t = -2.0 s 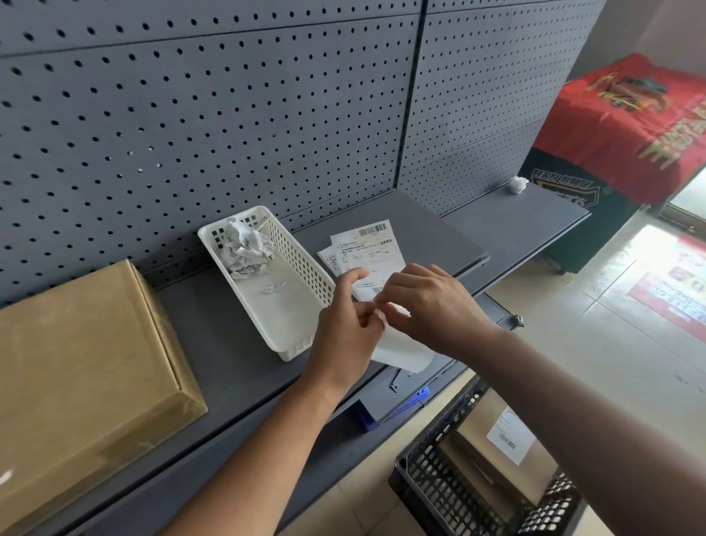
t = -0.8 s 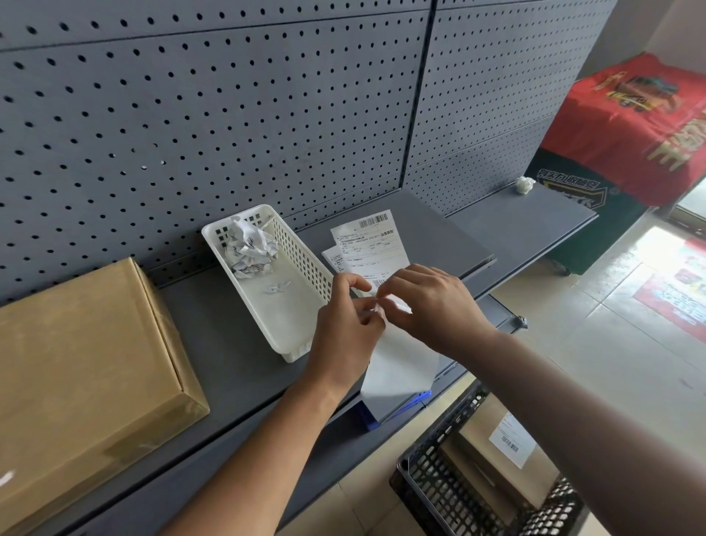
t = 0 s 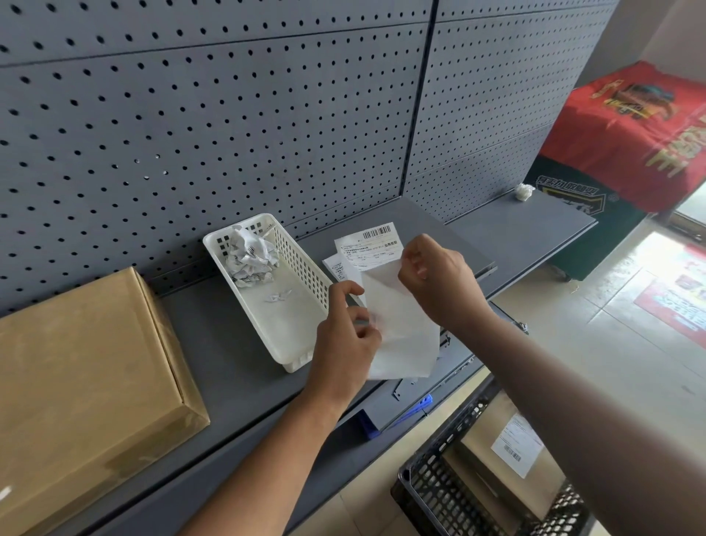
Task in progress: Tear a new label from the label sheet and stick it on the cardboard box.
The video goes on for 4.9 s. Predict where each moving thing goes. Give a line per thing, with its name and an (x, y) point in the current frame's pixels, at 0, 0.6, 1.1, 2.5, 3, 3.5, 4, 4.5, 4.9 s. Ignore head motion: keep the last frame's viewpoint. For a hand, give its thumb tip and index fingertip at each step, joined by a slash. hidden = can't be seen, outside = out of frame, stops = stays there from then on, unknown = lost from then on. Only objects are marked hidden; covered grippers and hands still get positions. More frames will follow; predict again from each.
intact white shipping label: (375, 256) (409, 228) (426, 193) (315, 232) (223, 256) (24, 331) (15, 378) (28, 383) (31, 387)
long white label sheet: (402, 337) (399, 318) (407, 329) (397, 293) stops
left hand: (371, 329)/(364, 296) (375, 343)/(377, 324) (389, 370)/(396, 360) (303, 236)/(316, 228) (204, 247)/(221, 239) outside/(6, 348) outside outside outside
right hand: (403, 262)/(406, 261) (431, 171)/(431, 173) (461, 120)/(459, 123) (340, 277)/(325, 272) (265, 220)/(255, 227) (73, 285)/(83, 301) (61, 334)/(69, 339) (69, 342)/(80, 328) (72, 339)/(84, 326)

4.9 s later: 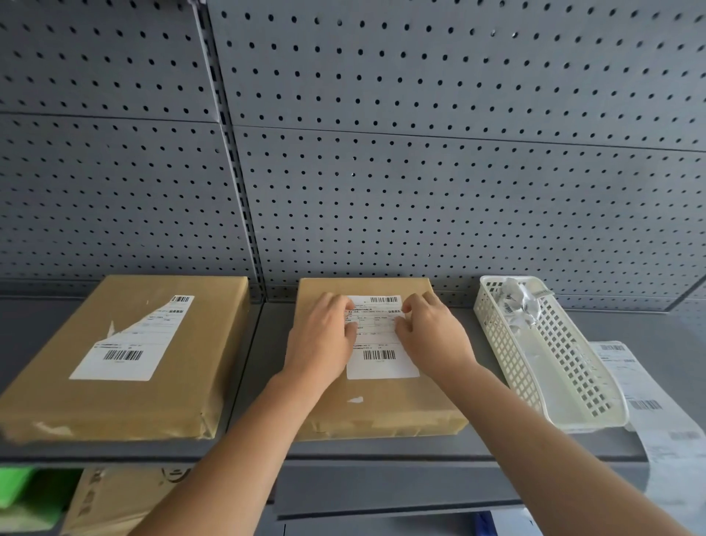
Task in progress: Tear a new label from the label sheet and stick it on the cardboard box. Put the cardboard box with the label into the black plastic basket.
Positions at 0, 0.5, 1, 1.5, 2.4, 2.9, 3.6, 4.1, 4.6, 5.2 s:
left hand: (355, 317)/(353, 302) (368, 317)/(366, 290) (361, 316)/(356, 288) (372, 337)/(371, 303) (374, 361)/(374, 323) (359, 364)/(356, 327) (373, 402)/(372, 348) (332, 375)/(324, 334) (331, 340)/(287, 326) (355, 361)/(308, 339)
right hand: (402, 316)/(406, 310) (380, 321)/(374, 300) (402, 318)/(397, 297) (384, 342)/(375, 316) (384, 372)/(374, 338) (418, 366)/(408, 336) (402, 402)/(390, 364) (431, 396)/(417, 360) (417, 342)/(454, 315) (406, 361)/(451, 320)

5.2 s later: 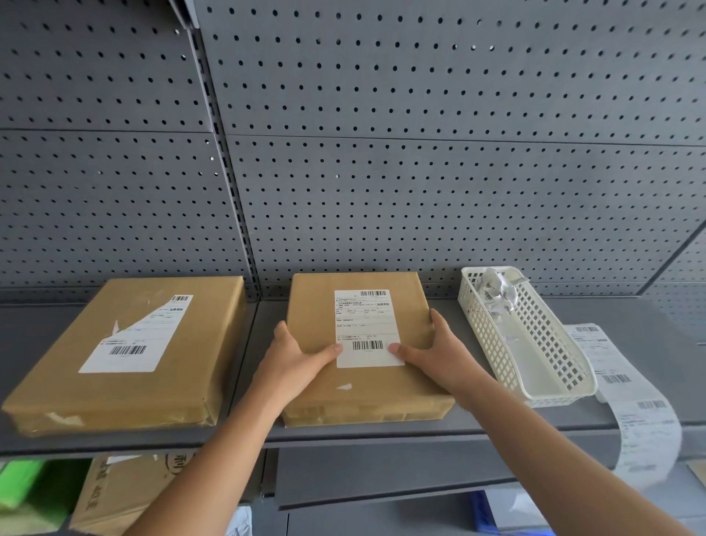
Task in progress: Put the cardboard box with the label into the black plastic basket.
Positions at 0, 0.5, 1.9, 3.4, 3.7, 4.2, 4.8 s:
intact white shipping label: (367, 327) (416, 300) outside outside outside outside outside
flat brown cardboard box: (364, 346) (406, 311) outside outside outside outside outside
left hand: (344, 344)/(301, 330) (383, 325)/(326, 274) outside outside outside outside outside
right hand: (391, 343)/(433, 306) (444, 332)/(503, 283) outside outside outside outside outside

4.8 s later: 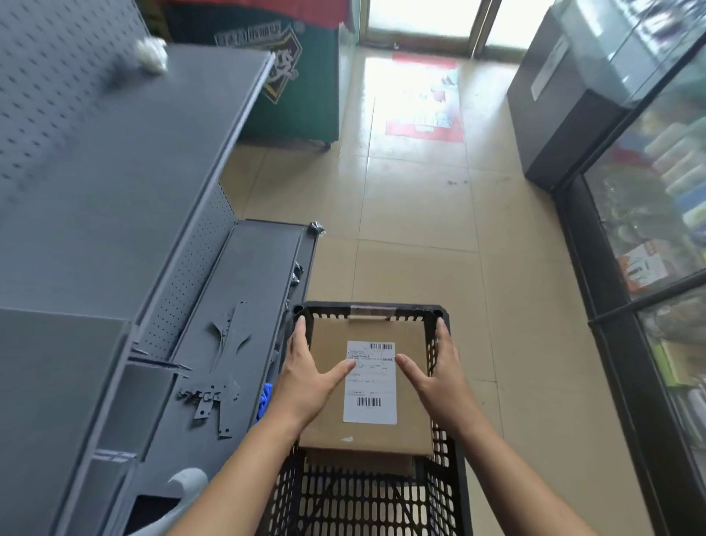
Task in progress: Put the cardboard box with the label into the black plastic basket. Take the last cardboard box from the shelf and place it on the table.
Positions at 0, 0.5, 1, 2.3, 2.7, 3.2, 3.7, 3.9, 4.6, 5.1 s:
left hand: (354, 355)/(297, 309) (170, 178)/(58, 104) unknown
right hand: (397, 354)/(440, 314) (324, 213)/(362, 135) unknown

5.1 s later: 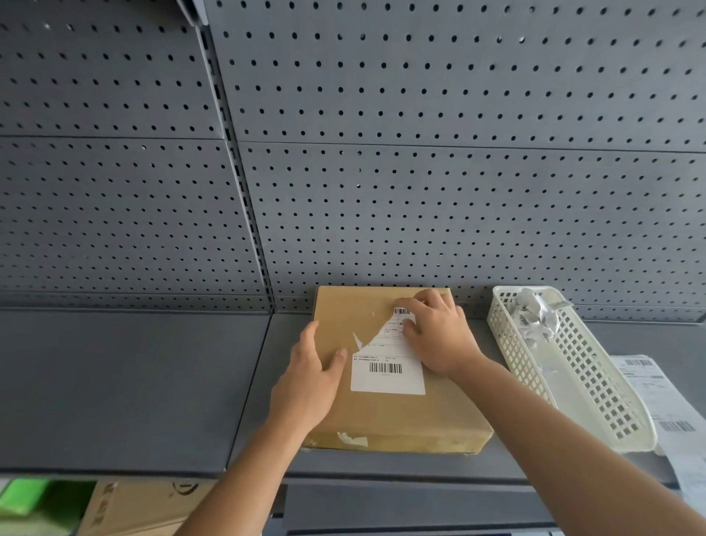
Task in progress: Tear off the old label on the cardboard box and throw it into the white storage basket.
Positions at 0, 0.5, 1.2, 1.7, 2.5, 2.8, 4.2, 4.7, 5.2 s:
right hand: (410, 321)/(398, 300) (411, 314)/(397, 306) (408, 307)/(399, 311) (408, 304)/(398, 308) (409, 304)/(398, 310) (411, 305)/(397, 308) (407, 309)/(394, 309) stops

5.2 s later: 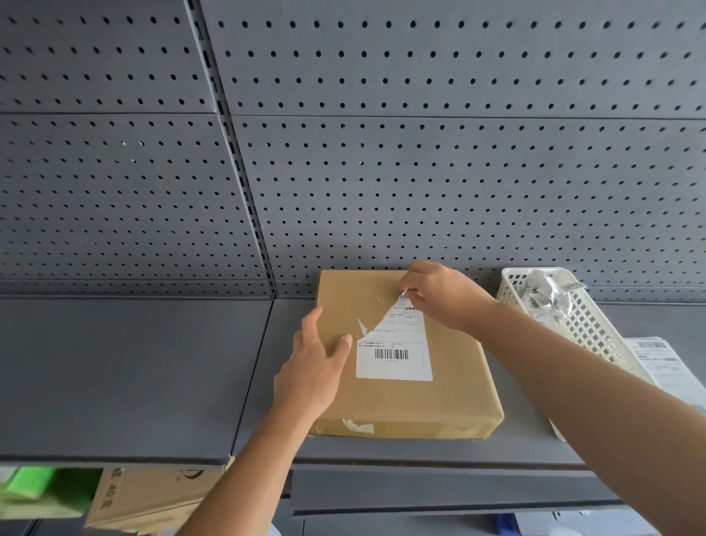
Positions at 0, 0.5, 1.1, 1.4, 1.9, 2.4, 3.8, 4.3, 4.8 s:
torn white shipping label: (395, 344) (395, 345) (389, 351) (389, 357) (392, 354) (389, 371) (481, 314) (591, 300) (591, 308)
left hand: (343, 330)/(316, 304) (343, 329)/(316, 305) (342, 329)/(315, 304) (342, 330)/(316, 304) (343, 330)/(316, 305) (343, 330)/(316, 305) (354, 326)/(341, 299) (352, 331)/(341, 307) (350, 333)/(339, 306)
right hand: (410, 289)/(402, 291) (425, 306)/(421, 306) (423, 347)/(425, 353) (415, 367)/(413, 353) (411, 333)/(393, 322) (414, 358)/(404, 358) (522, 311)/(499, 309) (568, 303)/(604, 300) (627, 302)/(595, 279)

